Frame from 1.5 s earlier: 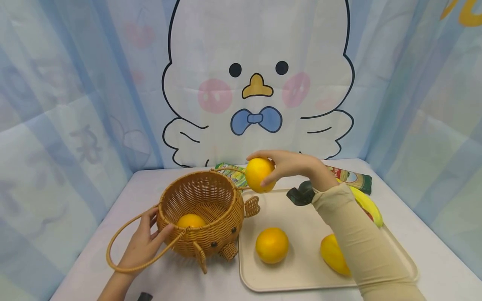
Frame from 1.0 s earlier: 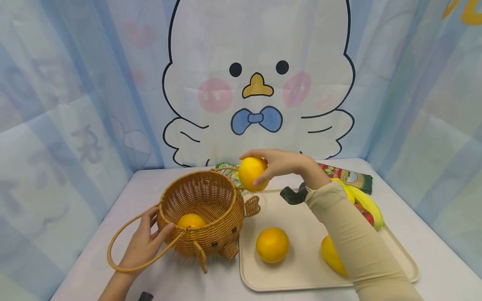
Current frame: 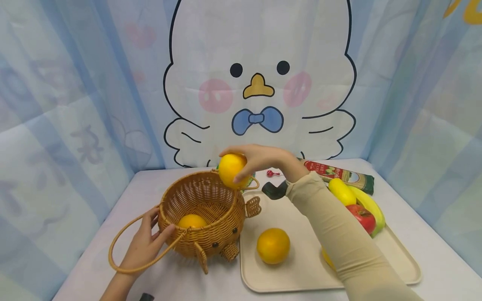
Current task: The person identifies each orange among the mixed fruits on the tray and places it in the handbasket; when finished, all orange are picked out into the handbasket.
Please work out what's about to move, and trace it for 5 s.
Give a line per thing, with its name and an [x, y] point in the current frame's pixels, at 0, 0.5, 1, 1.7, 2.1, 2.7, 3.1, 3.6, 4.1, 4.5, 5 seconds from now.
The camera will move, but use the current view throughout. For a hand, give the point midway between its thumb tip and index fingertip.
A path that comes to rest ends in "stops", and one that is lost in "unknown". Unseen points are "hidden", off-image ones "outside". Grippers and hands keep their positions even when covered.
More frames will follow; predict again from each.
orange: [234, 171] [229, 171] [221, 172] [213, 173] [207, 174] [205, 183] [203, 187] [205, 190] [206, 195] [207, 198] [209, 204]
right hand: [228, 169] [223, 169] [215, 171] [207, 171] [202, 173] [199, 182] [197, 187] [198, 190] [198, 196] [200, 200] [205, 206]

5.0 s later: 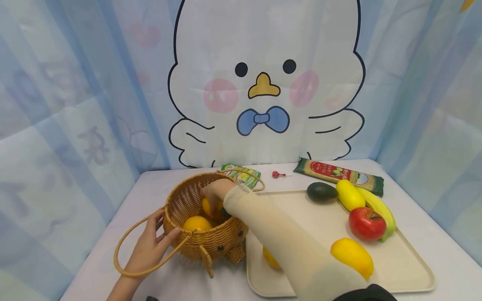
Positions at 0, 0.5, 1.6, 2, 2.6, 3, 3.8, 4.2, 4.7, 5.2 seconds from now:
right hand: [210, 207] [212, 210] [209, 206] [202, 202] [200, 196] [206, 186] [242, 164] [267, 157] [278, 153] [280, 157]

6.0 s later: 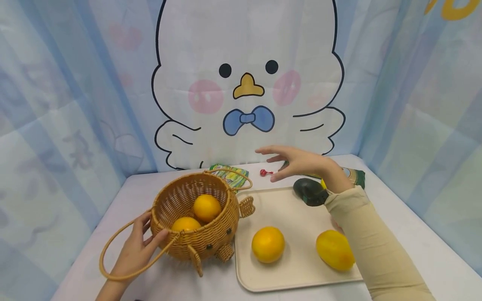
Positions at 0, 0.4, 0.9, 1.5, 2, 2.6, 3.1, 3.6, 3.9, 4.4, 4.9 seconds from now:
right hand: [264, 166] [262, 174] [262, 179] [263, 193] [262, 204] [262, 213] [259, 227] [257, 231] [258, 234] [259, 239] [260, 239]

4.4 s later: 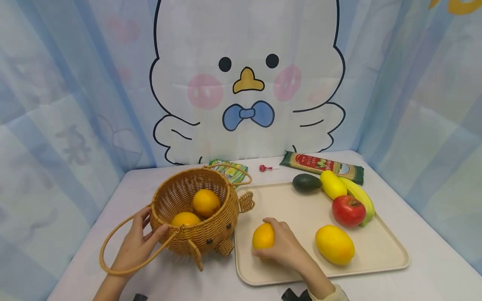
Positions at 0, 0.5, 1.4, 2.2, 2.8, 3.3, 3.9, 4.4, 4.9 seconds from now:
orange: [267, 240] [267, 240] [263, 206] [256, 195] [241, 189] [228, 184] [222, 182] [218, 179] [209, 177]
right hand: [258, 234] [259, 235] [258, 200] [250, 191] [234, 184] [221, 181] [217, 178] [213, 175] [204, 172]

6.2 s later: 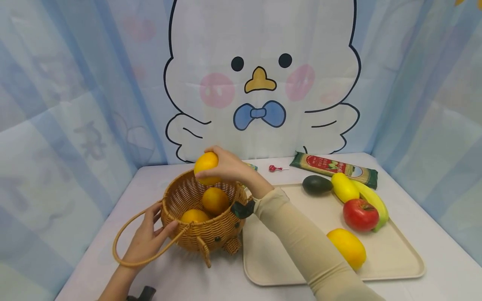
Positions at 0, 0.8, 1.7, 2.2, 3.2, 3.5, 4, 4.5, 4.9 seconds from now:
orange: [208, 169] [202, 172] [203, 174] [201, 173] [199, 180] [198, 182] [197, 186] [192, 190] [191, 193]
right hand: [203, 163] [197, 168] [198, 171] [196, 169] [193, 178] [193, 181] [191, 183] [187, 186] [186, 193]

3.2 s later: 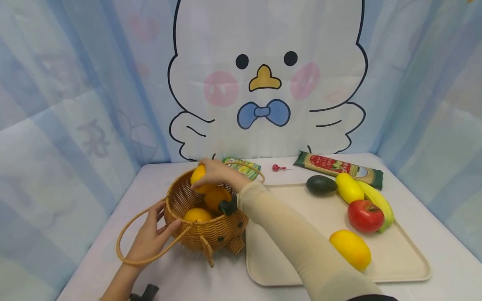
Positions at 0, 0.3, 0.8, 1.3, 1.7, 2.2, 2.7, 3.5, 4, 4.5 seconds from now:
orange: [203, 179] [202, 181] [200, 185] [195, 189] [194, 192] [194, 193] [193, 195] [196, 199] stops
right hand: [197, 177] [196, 180] [194, 182] [191, 185] [189, 192] [188, 191] [192, 192] [195, 191] [192, 191] [190, 188]

